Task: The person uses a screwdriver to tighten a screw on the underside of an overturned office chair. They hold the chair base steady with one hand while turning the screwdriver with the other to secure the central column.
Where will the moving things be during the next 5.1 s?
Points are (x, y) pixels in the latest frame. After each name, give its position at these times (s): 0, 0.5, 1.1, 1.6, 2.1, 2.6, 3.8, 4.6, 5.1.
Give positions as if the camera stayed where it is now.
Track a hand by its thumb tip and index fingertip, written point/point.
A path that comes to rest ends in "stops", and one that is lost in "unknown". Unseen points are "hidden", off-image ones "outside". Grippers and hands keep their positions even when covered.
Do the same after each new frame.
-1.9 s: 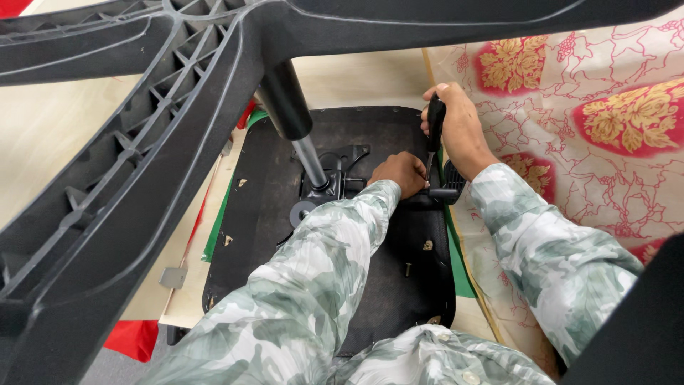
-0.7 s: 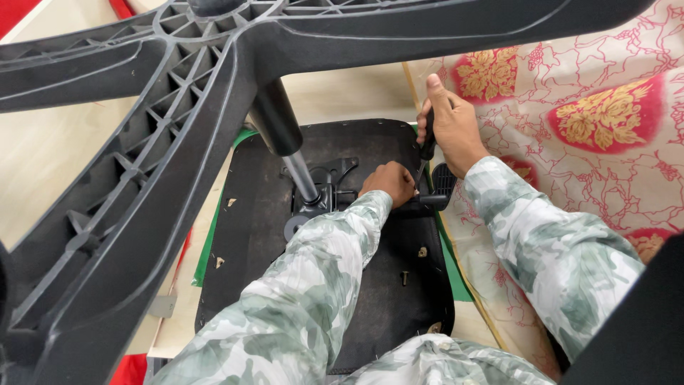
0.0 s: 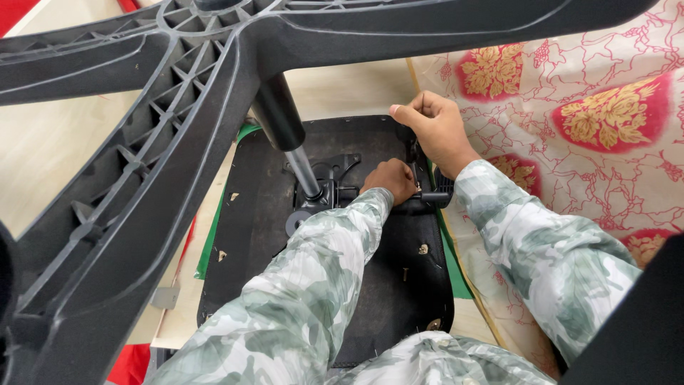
black-handled screwdriver: (411, 144) (418, 142) (431, 136) (436, 144) (422, 142) (427, 143) (423, 143) (428, 142) (424, 138)
right hand: (396, 110)/(408, 121) (412, 101)/(397, 117) (441, 91)/(424, 106) (436, 102)/(428, 115) (424, 83)/(416, 112) (423, 97)/(432, 113) (425, 99)/(421, 111) (428, 83)/(421, 112) (432, 90)/(419, 104)

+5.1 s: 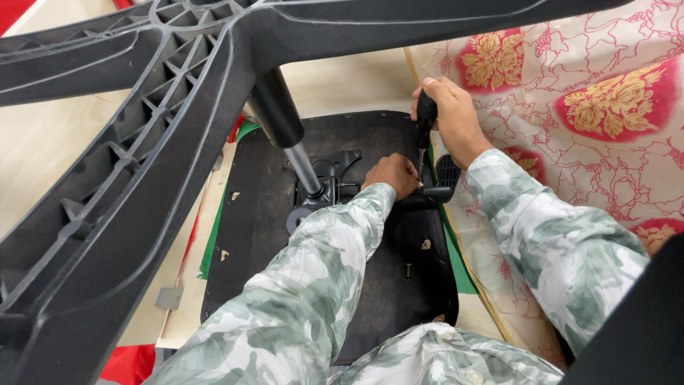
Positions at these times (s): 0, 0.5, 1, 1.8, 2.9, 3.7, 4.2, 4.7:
right hand: (431, 81)/(418, 96) (419, 90)/(411, 104) (436, 73)/(417, 99) (426, 84)/(411, 100) (426, 84)/(417, 92) (432, 84)/(418, 100) (423, 86)/(419, 97) (432, 80)/(414, 103)

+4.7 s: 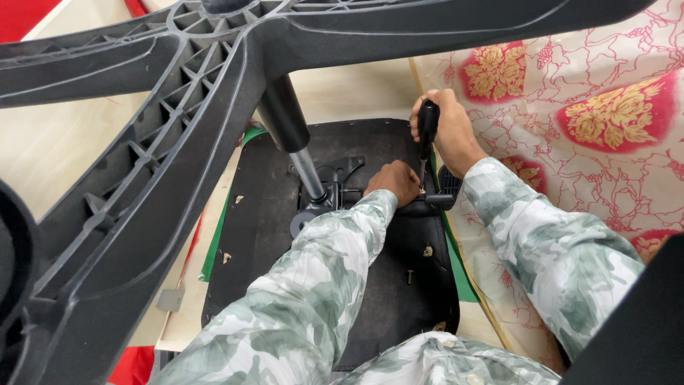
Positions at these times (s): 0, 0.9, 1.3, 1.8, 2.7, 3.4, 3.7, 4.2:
right hand: (435, 90)/(417, 112) (416, 106)/(405, 115) (423, 92)/(415, 111) (421, 99)/(425, 106) (420, 101)/(426, 114) (426, 79)/(411, 111) (435, 88)/(416, 109) (419, 101)/(418, 118)

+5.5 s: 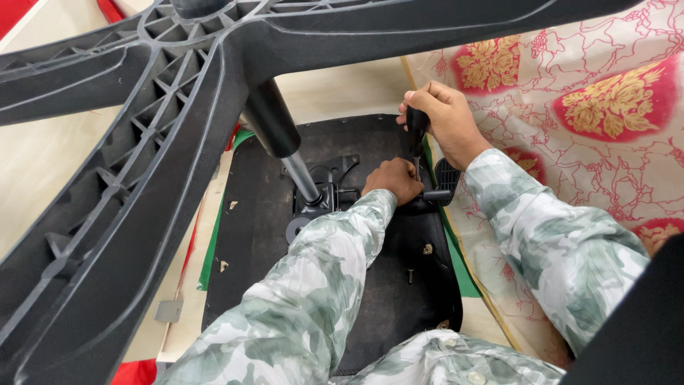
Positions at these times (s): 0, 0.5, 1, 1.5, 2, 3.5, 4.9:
right hand: (413, 94)/(410, 105) (420, 88)/(410, 101) (422, 87)/(411, 111) (416, 91)/(409, 108) (421, 76)/(417, 108) (409, 92)/(407, 113) (415, 92)/(411, 110)

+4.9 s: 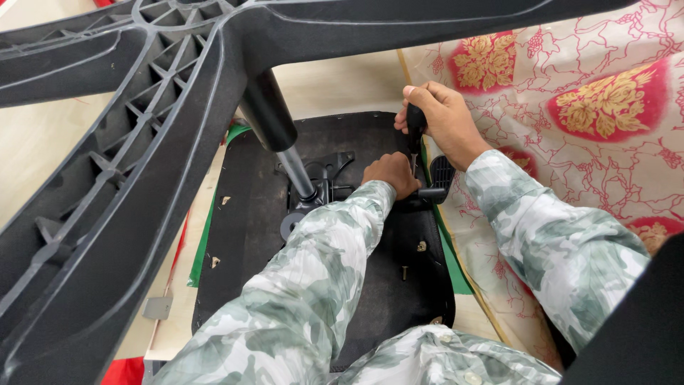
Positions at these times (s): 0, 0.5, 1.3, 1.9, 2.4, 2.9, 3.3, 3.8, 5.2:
left hand: (420, 185)/(404, 175) (417, 186)/(408, 181) (407, 180)/(407, 179) (411, 183)/(408, 180) (410, 181)/(408, 177) (408, 182)/(408, 176) (407, 182)/(411, 178) (406, 181)/(408, 178) (412, 177)/(410, 176)
right hand: (411, 88)/(407, 106) (411, 89)/(405, 109) (426, 86)/(408, 105) (410, 91)/(404, 96) (402, 97)/(408, 111) (408, 94)/(398, 106) (424, 77)/(410, 99) (404, 99)/(420, 113) (393, 94)/(401, 109)

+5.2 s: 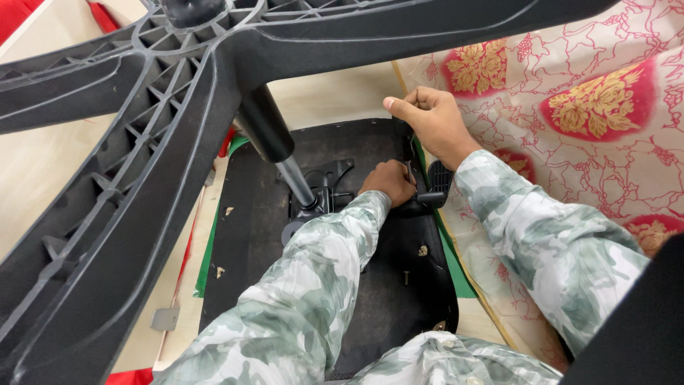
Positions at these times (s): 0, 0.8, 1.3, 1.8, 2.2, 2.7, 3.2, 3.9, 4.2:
right hand: (389, 102)/(397, 117) (394, 99)/(397, 118) (393, 97)/(394, 123) (403, 105)/(395, 119) (408, 87)/(400, 115) (401, 101)/(396, 121) (388, 110)/(399, 116) (389, 107)/(392, 119) (384, 119)/(405, 124)

